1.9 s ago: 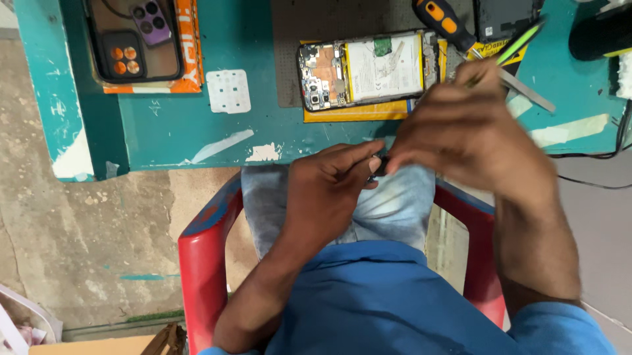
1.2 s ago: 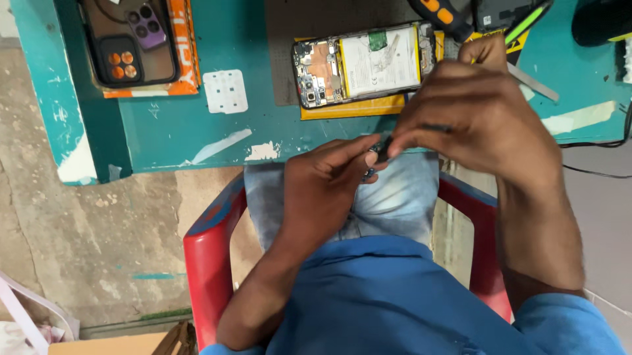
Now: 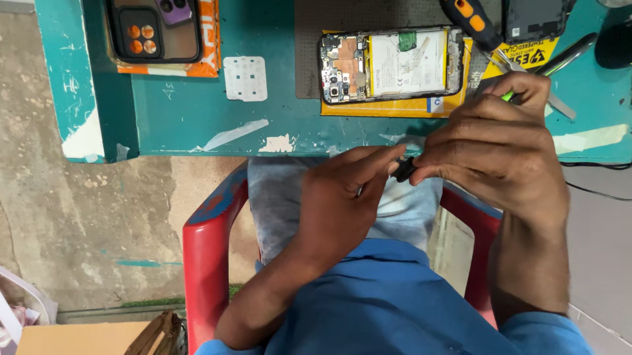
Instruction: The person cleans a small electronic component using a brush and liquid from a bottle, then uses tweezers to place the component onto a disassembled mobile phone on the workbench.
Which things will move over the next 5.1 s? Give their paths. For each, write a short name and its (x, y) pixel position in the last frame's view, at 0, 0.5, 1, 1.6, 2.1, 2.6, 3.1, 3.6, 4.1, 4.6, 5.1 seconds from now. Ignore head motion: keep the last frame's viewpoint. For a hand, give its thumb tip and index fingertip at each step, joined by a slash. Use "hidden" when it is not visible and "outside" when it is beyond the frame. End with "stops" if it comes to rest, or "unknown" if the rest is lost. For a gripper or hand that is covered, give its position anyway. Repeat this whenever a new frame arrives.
small blue circuit board: (397, 166) (396, 163) (396, 164) (397, 165) (396, 164) (398, 163) (393, 170) (384, 159) (395, 166) (392, 168) (384, 159)
green and black toothbrush: (502, 100) (510, 96) (510, 96) (507, 98) (507, 95) (511, 90) (476, 113) (528, 107) (423, 195) (414, 197) (409, 189)
left hand: (389, 168)/(400, 143) (386, 167)/(398, 145) (385, 168)/(396, 146) (385, 167)/(397, 145) (385, 167)/(396, 145) (386, 167)/(398, 147) (387, 168)/(396, 148) (376, 164)/(385, 140) (388, 167)/(389, 143) (386, 166)/(382, 139) (379, 159)/(372, 132)
right hand: (411, 180)/(425, 164) (408, 166)/(419, 157) (409, 177)/(420, 160) (410, 177)/(418, 159) (409, 173)/(420, 156) (409, 170)/(424, 152) (403, 178)/(409, 171) (418, 161)/(429, 153) (439, 166)/(435, 159) (414, 165)/(418, 160) (405, 157)/(408, 159)

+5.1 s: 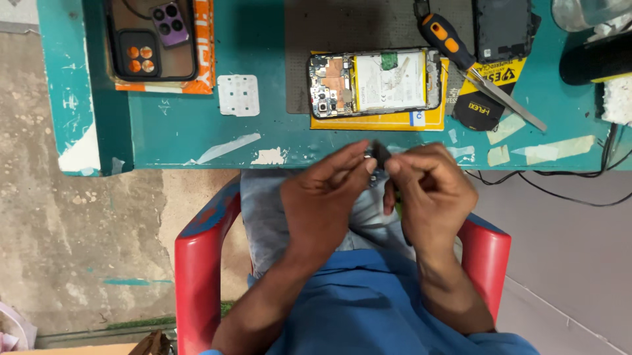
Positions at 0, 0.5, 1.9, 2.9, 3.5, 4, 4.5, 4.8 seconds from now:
small blue circuit board: (372, 167) (369, 171) (368, 198) (373, 197) (375, 192) (403, 204) (430, 211) (441, 203)
green and black toothbrush: (396, 194) (419, 196) (432, 139) (447, 126) (449, 128) (509, 159) (518, 157) (518, 159)
left hand: (368, 166)/(360, 142) (365, 169)/(359, 146) (368, 192)/(375, 174) (370, 198)/(375, 182) (368, 196)/(375, 182) (393, 206)/(397, 180) (418, 220)/(428, 197) (412, 237)/(432, 220)
right hand: (391, 164)/(394, 166) (418, 167)/(418, 158) (415, 204)/(387, 187) (417, 209)/(394, 192) (418, 191)/(403, 179) (461, 168)/(462, 149) (479, 144)/(483, 131) (477, 148)/(484, 134)

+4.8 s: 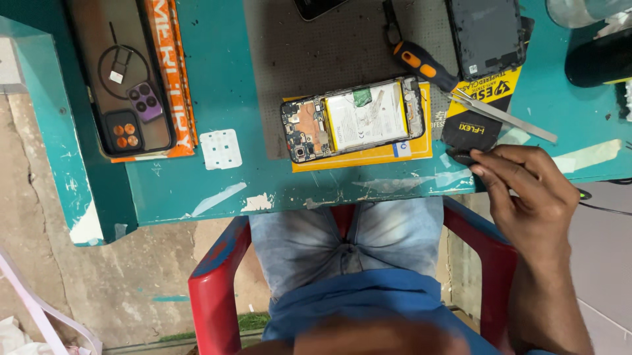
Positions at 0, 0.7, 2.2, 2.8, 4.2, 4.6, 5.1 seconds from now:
small blue circuit board: (421, 245) (448, 224) (391, 211) (354, 195) (378, 198) (384, 200) (384, 199)
green and black toothbrush: (521, 177) (489, 261) (533, 174) (565, 110) (548, 114) stops
dark glue cleaner bottle: (602, 60) (602, 60) (602, 60) (602, 60) (475, 178) (487, 177) (503, 179)
left hand: (395, 279)/(412, 263) (439, 231)/(441, 204) (381, 220)/(377, 184) (348, 205)/(343, 180) (371, 218)/(371, 196) (376, 221)/(376, 198) (379, 217)/(378, 193)
right hand: (475, 164)/(479, 151) (496, 236)/(506, 216) (534, 131)/(549, 122) (549, 95)/(558, 94) (460, 176)/(457, 162) (489, 184)/(470, 169) (518, 202)/(475, 175)

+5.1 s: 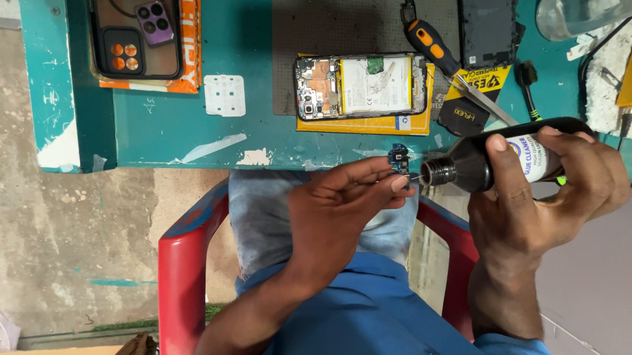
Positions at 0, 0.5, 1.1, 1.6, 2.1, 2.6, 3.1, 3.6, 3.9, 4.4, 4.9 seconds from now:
small blue circuit board: (400, 166) (400, 164) (400, 165) (398, 164) (398, 166) (390, 167) (355, 163) (353, 170) (366, 167) (378, 166) (381, 171)
green and black toothbrush: (535, 115) (535, 115) (535, 115) (535, 115) (535, 115) (535, 115) (535, 115) (535, 115) (538, 108) (499, 191) (456, 169)
dark glue cleaner bottle: (512, 155) (521, 159) (530, 159) (540, 158) (548, 152) (550, 156) outside (617, 41) (576, 63) stops
left hand: (395, 182)/(393, 162) (393, 181)/(392, 161) (393, 183)/(392, 163) (392, 180)/(390, 163) (391, 181)/(388, 163) (385, 182)/(381, 164) (347, 175)/(346, 155) (349, 182)/(348, 164) (357, 181)/(354, 161) (371, 177)/(371, 164) (372, 178)/(377, 168)
right hand: (518, 182)/(491, 145) (511, 167)/(487, 146) (503, 160)/(484, 148) (492, 158)/(477, 155) (491, 158)/(477, 153) (485, 160)/(472, 155) (572, 108)/outside (579, 91)/(613, 75) (536, 109)/(537, 107) (467, 192)/(476, 185) (405, 185)/(409, 166)

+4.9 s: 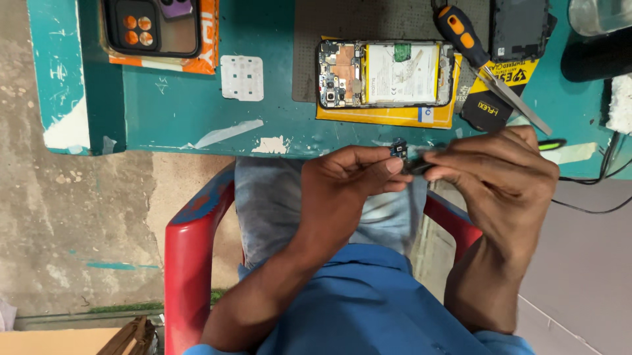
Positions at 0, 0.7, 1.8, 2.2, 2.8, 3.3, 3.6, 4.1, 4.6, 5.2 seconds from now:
small blue circuit board: (401, 157) (400, 169) (396, 167) (402, 172) (400, 174) (398, 172) (395, 176) (395, 173) (425, 184) (433, 187)
green and black toothbrush: (489, 156) (484, 165) (468, 171) (466, 163) (472, 155) (467, 159) (460, 176) (490, 181) (491, 185) (499, 187)
left hand: (392, 164)/(396, 155) (395, 170)/(403, 168) (391, 166)/(399, 163) (397, 173)/(405, 171) (392, 171)/(403, 172) (393, 174)/(404, 177) (391, 177)/(402, 175) (393, 175)/(397, 177) (418, 190)/(421, 184) (422, 195)/(428, 191)
right hand: (427, 171)/(432, 153) (425, 184)/(434, 167) (420, 184)/(419, 175) (419, 185)/(428, 168) (422, 175)/(425, 165) (420, 178)/(425, 168) (420, 186)/(421, 174) (453, 168)/(458, 168) (464, 182)/(472, 179) (470, 188)/(474, 180)

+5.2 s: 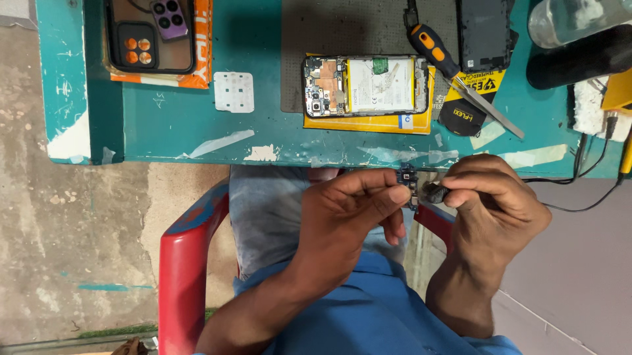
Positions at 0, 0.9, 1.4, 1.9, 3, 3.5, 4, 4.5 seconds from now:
small blue circuit board: (410, 187) (404, 199) (399, 184) (428, 175) (487, 178) (463, 181) (459, 217) hidden
green and black toothbrush: (469, 183) (470, 195) (580, 130) (567, 110) (568, 125) stops
metal tweezers: (489, 108) (489, 108) (489, 108) (489, 108) (508, 93) (519, 96) (514, 98) (513, 100)
left hand: (400, 195)/(406, 191) (398, 201)/(406, 194) (396, 187)/(402, 181) (421, 173)/(426, 178) (486, 182)/(496, 165) (461, 169)/(468, 150) (487, 215)/(473, 217) (558, 329)/(561, 336)
right hand: (445, 187)/(450, 180) (418, 219)/(435, 203) (553, 118)/(565, 107) (521, 109)/(530, 99) (505, 105)/(512, 98) (514, 105)/(518, 102) (507, 112)/(513, 107) (505, 111)/(510, 105)

